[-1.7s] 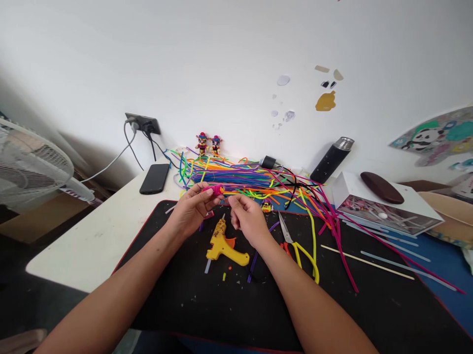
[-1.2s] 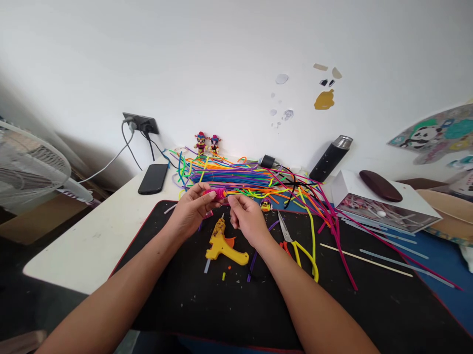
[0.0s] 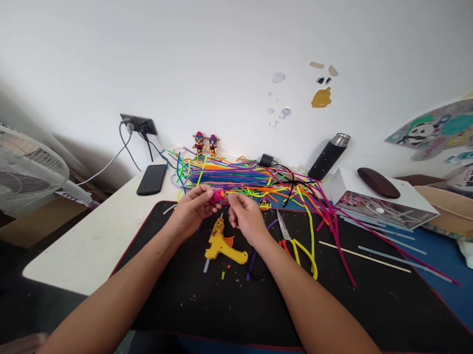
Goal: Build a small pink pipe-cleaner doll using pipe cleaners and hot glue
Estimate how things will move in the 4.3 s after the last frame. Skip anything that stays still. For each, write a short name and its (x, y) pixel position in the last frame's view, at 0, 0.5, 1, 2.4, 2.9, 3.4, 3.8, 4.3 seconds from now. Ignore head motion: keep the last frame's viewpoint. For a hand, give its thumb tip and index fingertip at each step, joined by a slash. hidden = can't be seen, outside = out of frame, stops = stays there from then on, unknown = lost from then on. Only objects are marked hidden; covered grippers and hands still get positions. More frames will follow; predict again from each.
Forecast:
pink pipe-cleaner doll body: (220, 197) (221, 197) (222, 195) (225, 199) (219, 195) (215, 193) (213, 189) (232, 195)
left hand: (215, 191)/(211, 193) (218, 193)/(212, 194) (218, 192)/(211, 193) (223, 196)/(215, 197) (219, 195)/(217, 195) (216, 190)/(212, 194) (212, 188)/(214, 181) (234, 194)/(231, 188)
right hand: (228, 192)/(227, 205) (229, 191)/(230, 204) (229, 191)/(235, 201) (229, 191)/(230, 199) (223, 196)/(227, 201) (226, 193)/(227, 203) (232, 188)/(221, 198) (247, 179)/(225, 197)

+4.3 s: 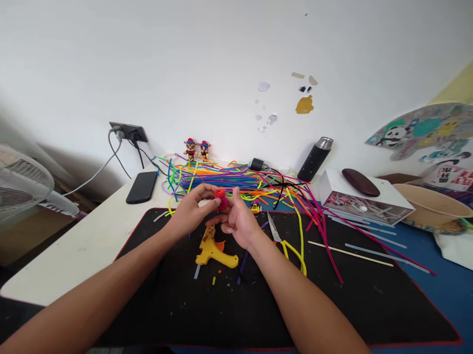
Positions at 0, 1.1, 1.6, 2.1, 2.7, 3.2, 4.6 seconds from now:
pink pipe-cleaner doll body: (222, 200) (216, 193) (211, 190) stops
left hand: (223, 199)/(221, 193) (218, 190)/(219, 188) (211, 185)/(212, 184) (211, 185)/(212, 184) (210, 186)/(212, 185) (211, 186)/(212, 186) (209, 186)/(207, 185)
right hand: (236, 183)/(215, 202) (221, 194)/(221, 210) (223, 193)/(224, 206) (227, 189)/(237, 212) (222, 194)/(223, 210) (219, 196)/(226, 214) (215, 206)/(221, 220)

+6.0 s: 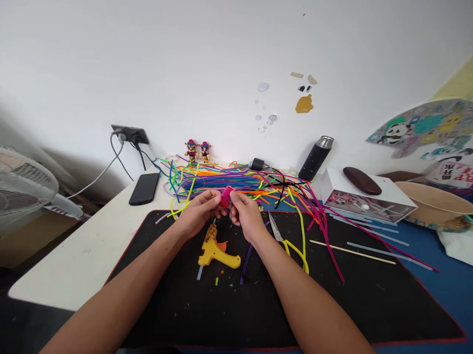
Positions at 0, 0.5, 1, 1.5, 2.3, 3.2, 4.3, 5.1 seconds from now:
left hand: (222, 198)/(220, 200) (219, 197)/(221, 200) (223, 201)/(221, 199) (223, 201)/(222, 201) (228, 206)/(225, 205) (226, 202)/(223, 206) (228, 204)/(223, 205) (225, 199)/(219, 202)
right hand: (229, 191)/(231, 204) (227, 193)/(228, 203) (230, 192)/(230, 202) (229, 193)/(229, 199) (230, 191)/(231, 202) (226, 194)/(226, 199) (223, 196)/(223, 198) (264, 194)/(263, 202)

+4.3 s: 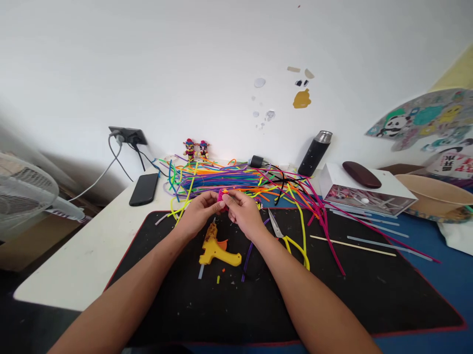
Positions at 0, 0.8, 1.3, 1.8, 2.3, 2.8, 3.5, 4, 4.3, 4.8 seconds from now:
pink pipe-cleaner doll body: (222, 197) (219, 193) (222, 196) (223, 197) (224, 196) (221, 196) (218, 194) (231, 204) (233, 207) (234, 208)
yellow doll head with red hat: (257, 205) (257, 205) (257, 205) (256, 205) (254, 205) (231, 198) (228, 196) (247, 189) (244, 192) (242, 194)
left hand: (227, 202)/(222, 203) (224, 197)/(218, 200) (227, 200)/(222, 203) (229, 201)/(222, 204) (229, 201)/(222, 204) (224, 197)/(222, 199) (221, 194)/(220, 196) (236, 207)/(233, 208) (239, 210)/(235, 211) (239, 210)/(234, 212)
right hand: (222, 194)/(223, 196) (263, 191)/(263, 199) (256, 197)/(261, 205) (253, 198)/(261, 208) (253, 198)/(260, 206) (233, 187)/(241, 194) (232, 186)/(237, 197) (250, 182)/(250, 189) (246, 185)/(246, 191) (244, 186)/(244, 191)

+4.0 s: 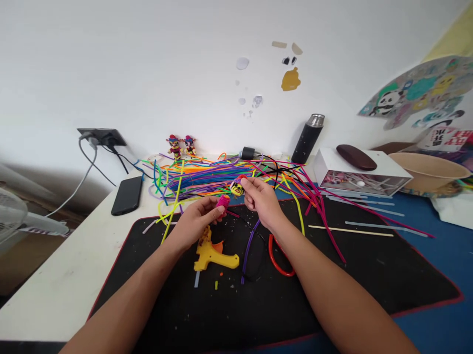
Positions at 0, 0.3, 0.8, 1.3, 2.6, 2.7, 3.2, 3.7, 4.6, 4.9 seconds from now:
right hand: (241, 178)/(243, 185) (237, 182)/(239, 188) stops

